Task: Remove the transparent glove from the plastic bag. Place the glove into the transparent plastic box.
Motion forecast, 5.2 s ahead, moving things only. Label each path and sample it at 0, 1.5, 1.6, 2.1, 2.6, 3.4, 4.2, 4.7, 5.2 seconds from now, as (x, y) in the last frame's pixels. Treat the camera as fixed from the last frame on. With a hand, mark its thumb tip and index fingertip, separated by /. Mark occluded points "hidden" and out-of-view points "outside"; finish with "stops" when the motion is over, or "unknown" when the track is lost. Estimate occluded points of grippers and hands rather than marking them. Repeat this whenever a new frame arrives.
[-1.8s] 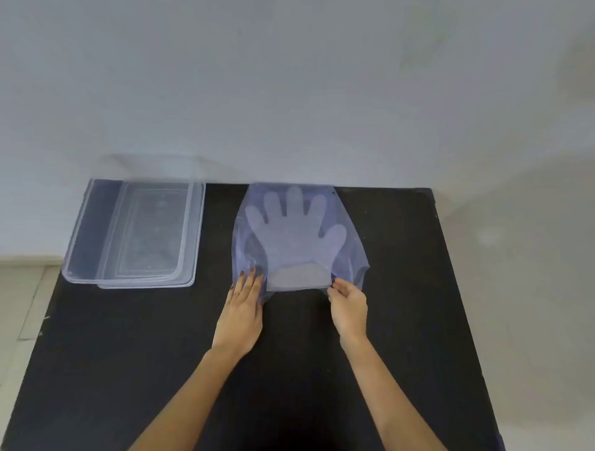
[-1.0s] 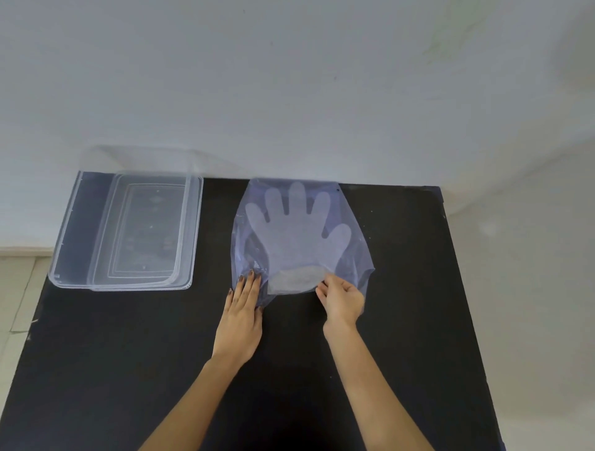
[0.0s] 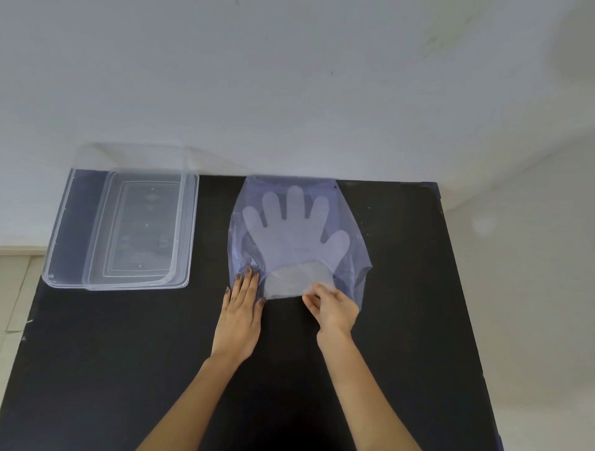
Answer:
transparent plastic glove: (296, 246) (312, 315) (312, 317) (323, 367) (301, 402) (295, 396) stops
left hand: (259, 297)/(254, 267) (264, 326)/(264, 308) (281, 333)/(281, 319) (293, 386)/(285, 344) (278, 437)/(261, 394) outside/(308, 417) outside/(310, 414) outside/(309, 414) outside/(300, 417)
right hand: (315, 287)/(314, 290) (344, 343)/(345, 332) (347, 344)/(349, 331) (366, 390)/(371, 364) (345, 436)/(348, 410) (351, 421)/(349, 407) (355, 423)/(352, 428) (355, 439)/(347, 436) (337, 413)/(339, 408)

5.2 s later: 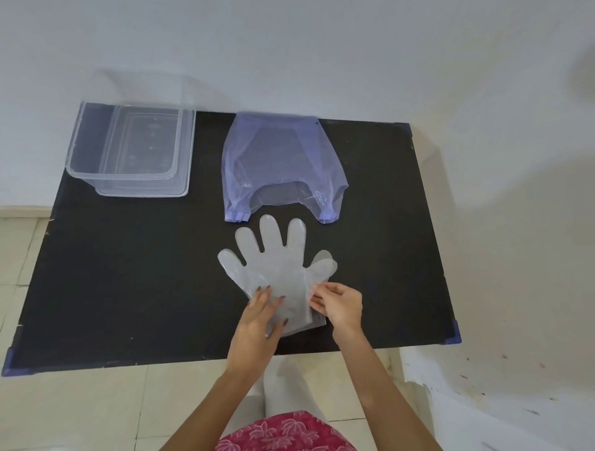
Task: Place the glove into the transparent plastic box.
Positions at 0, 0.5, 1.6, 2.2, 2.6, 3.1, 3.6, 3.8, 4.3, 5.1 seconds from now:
transparent plastic glove: (278, 276) (276, 277) (283, 277) (225, 186) (110, 92) (53, 36) (82, 25) (102, 64) (121, 112) (130, 131)
left hand: (286, 317)/(283, 291) (250, 298)/(249, 285) (259, 293)/(255, 272) (177, 195)/(170, 174) (34, 88)/(46, 76) outside/(0, 21) (40, 58)/(28, 11) (55, 88)/(51, 42) (94, 126)/(82, 84) (105, 137)/(102, 98)
right hand: (314, 288)/(317, 287) (316, 281)/(314, 281) (320, 286)/(319, 263) (268, 174)/(265, 152) (162, 86)/(168, 73) (104, 45)/(118, 32) (126, 60)/(143, 32) (140, 98)/(160, 75) (153, 135)/(166, 112) (149, 138)/(157, 120)

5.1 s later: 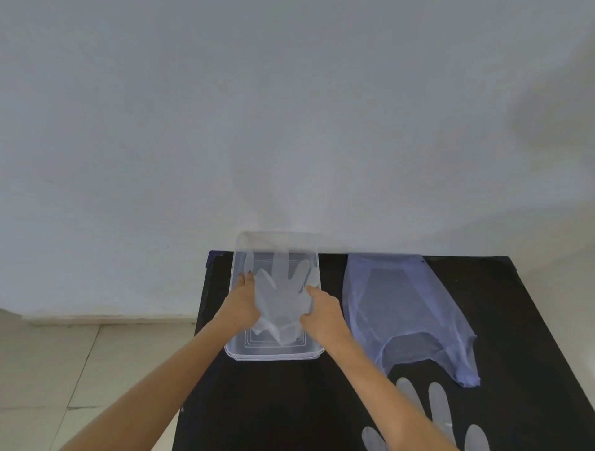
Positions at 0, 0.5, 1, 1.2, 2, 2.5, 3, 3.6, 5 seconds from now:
left hand: (257, 307)/(253, 266) (262, 310)/(265, 280) (260, 303)/(261, 272) (266, 312)/(266, 274) (279, 314)/(262, 281) (286, 330)/(285, 293) (296, 330)/(306, 301) (303, 321)/(312, 300) (296, 303)/(283, 258)
right hand: (306, 315)/(306, 289) (300, 318)/(297, 295) (298, 323)/(296, 300) (297, 323)/(298, 297) (287, 322)/(295, 295) (299, 321)/(298, 295) (320, 316)/(322, 304) stops

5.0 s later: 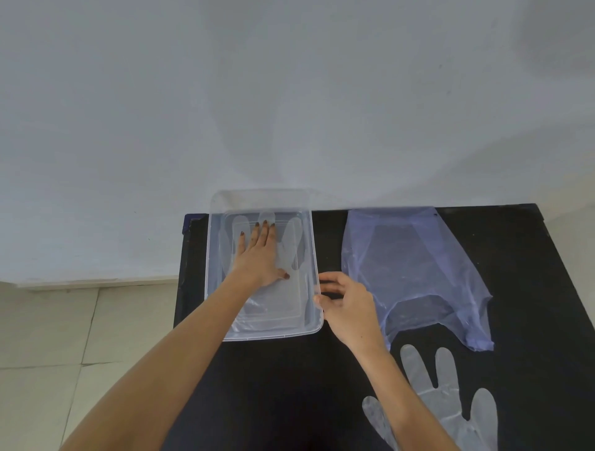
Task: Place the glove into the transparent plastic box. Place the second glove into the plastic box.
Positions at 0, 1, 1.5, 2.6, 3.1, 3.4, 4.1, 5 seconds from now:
transparent plastic glove: (441, 413) (441, 413) (441, 413) (441, 413) (441, 413) (441, 413) (449, 430) (460, 428)
left hand: (288, 270)/(271, 219) (279, 303)/(259, 261) (236, 300)/(241, 292) (291, 315)/(291, 311) (372, 440)/(379, 440) outside outside outside
right hand: (312, 293)/(316, 276) (314, 294)/(317, 276) (314, 291)/(318, 275) (347, 313)/(349, 297) outside/(495, 440) outside outside outside

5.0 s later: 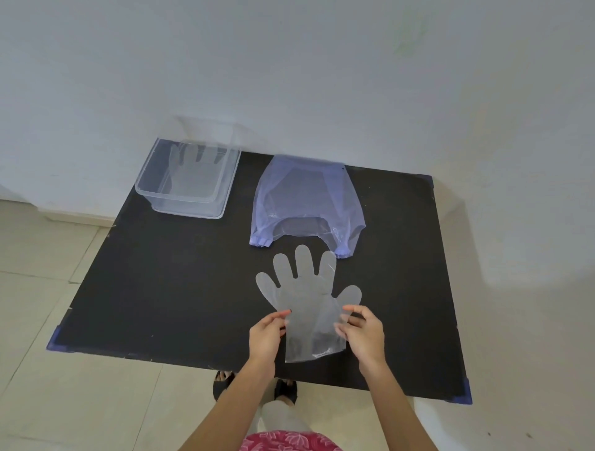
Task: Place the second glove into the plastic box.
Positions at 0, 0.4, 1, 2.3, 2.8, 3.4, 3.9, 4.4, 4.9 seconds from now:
transparent plastic glove: (310, 306) (307, 308) (296, 294) (207, 168) (193, 174) (193, 147) (194, 143) (198, 164) (201, 175)
left hand: (284, 322)/(291, 313) (287, 330)/(291, 315) (274, 301)/(282, 300) (162, 172)/(175, 163) (149, 154)/(157, 150) (153, 131)/(151, 110) (151, 140)/(151, 111) (158, 165)/(165, 135) (173, 176)/(168, 144)
right hand: (336, 327)/(340, 310) (332, 326)/(337, 306) (299, 277)/(299, 261) (192, 150)/(198, 139) (192, 151)/(203, 138) (198, 132)/(214, 122) (192, 153)/(209, 137) (198, 167)/(205, 153) (195, 179)/(202, 170)

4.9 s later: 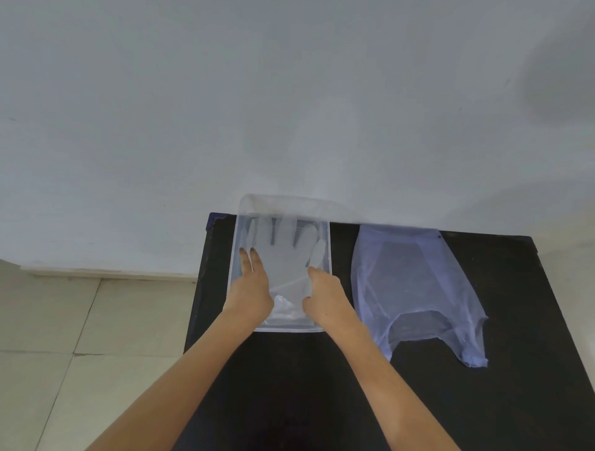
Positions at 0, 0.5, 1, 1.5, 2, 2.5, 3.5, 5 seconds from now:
left hand: (266, 288)/(252, 243) (277, 286)/(275, 257) (277, 295)/(284, 287) (294, 287)/(298, 281) (307, 292)/(311, 270) (311, 286)/(314, 268) (318, 307)/(311, 288) (303, 277)/(286, 232)
right hand: (303, 297)/(302, 277) (300, 301)/(304, 270) (298, 301)/(304, 270) (343, 284)/(343, 269) (330, 289)/(330, 275) stops

